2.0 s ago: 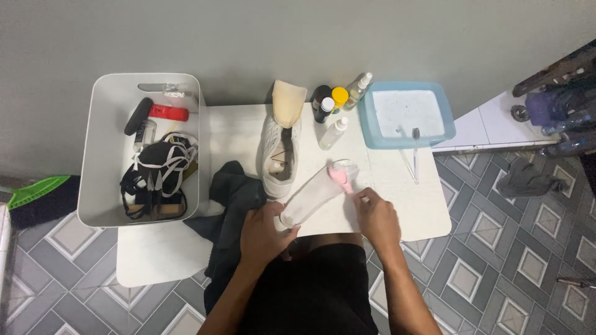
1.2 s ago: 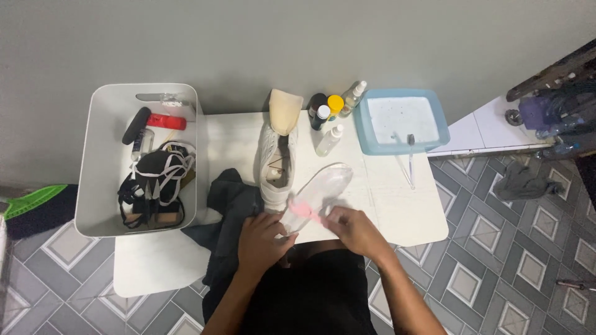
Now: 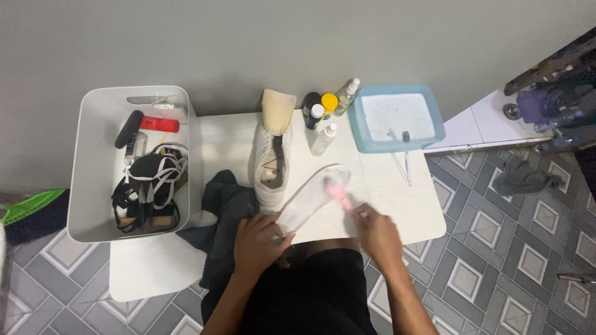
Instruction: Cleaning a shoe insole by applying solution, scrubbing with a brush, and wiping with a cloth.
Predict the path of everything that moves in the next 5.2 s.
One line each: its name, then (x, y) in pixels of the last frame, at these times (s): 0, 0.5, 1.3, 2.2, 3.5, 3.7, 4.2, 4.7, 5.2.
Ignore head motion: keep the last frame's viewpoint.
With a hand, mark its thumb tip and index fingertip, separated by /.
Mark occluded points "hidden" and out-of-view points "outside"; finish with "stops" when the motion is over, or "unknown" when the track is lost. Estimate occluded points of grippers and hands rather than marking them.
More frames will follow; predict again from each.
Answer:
pink long-handled brush: (349, 208) (331, 218) (332, 209) (350, 198) (359, 198) (330, 227) (353, 200) (340, 205) (332, 203)
left hand: (289, 235)/(280, 237) (291, 235)/(278, 239) (291, 234)/(272, 221) (291, 233)/(275, 219) (290, 234)/(277, 237) stops
right hand: (354, 218)/(350, 218) (339, 221)/(339, 226) (338, 217)/(332, 219) (355, 214)/(343, 207) (354, 206)/(360, 210) (335, 227)/(347, 233) (357, 205)/(363, 213) (347, 211)/(355, 218) (336, 205)/(343, 211)

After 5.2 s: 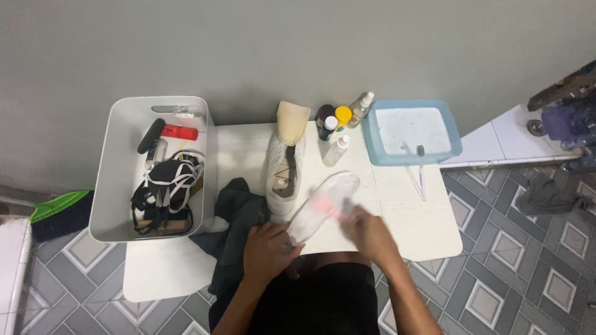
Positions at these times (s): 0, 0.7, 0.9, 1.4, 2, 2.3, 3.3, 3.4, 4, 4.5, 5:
pink long-handled brush: (342, 216) (334, 240) (369, 211) (346, 237) (324, 239) (323, 242) (321, 253) (341, 226) (392, 207) (384, 202) (390, 208)
dark grey cloth: (232, 227) (232, 227) (232, 227) (232, 227) (232, 227) (232, 227) (232, 227) (232, 227) (232, 227) (236, 234) (329, 245)
left hand: (301, 246)/(286, 249) (302, 245)/(286, 248) (302, 246)/(286, 249) (303, 246)/(287, 249) (301, 245)/(286, 249) (302, 245)/(287, 249) (300, 243)/(283, 232) (299, 244)/(284, 232) (294, 247)/(287, 231) (226, 250)/(221, 239) (306, 257)/(306, 239)
right hand: (346, 218)/(354, 225) (344, 233)/(349, 238) (369, 220)/(374, 224) (352, 235)/(365, 243) (337, 230)/(342, 238) (332, 233)/(342, 239) (333, 245)/(334, 249) (343, 233)/(345, 237) (390, 214)/(393, 213) (385, 210)/(390, 197) (335, 253)/(337, 226)

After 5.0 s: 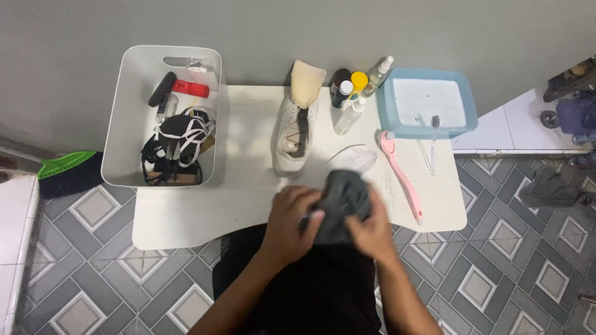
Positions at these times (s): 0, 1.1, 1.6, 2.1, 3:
white shoe insole: (339, 167) (339, 167) (341, 170) (333, 176) (343, 181)
dark grey cloth: (339, 205) (305, 213) (305, 193) (284, 209) (347, 211)
left hand: (317, 212)/(318, 195) (307, 215)/(301, 191) (309, 204)/(292, 182) (281, 220)/(274, 205) (343, 223)/(347, 196)
right hand: (344, 213)/(348, 187) (308, 228)/(308, 196) (332, 196)/(330, 170) (332, 201)/(329, 175) (345, 228)/(339, 244)

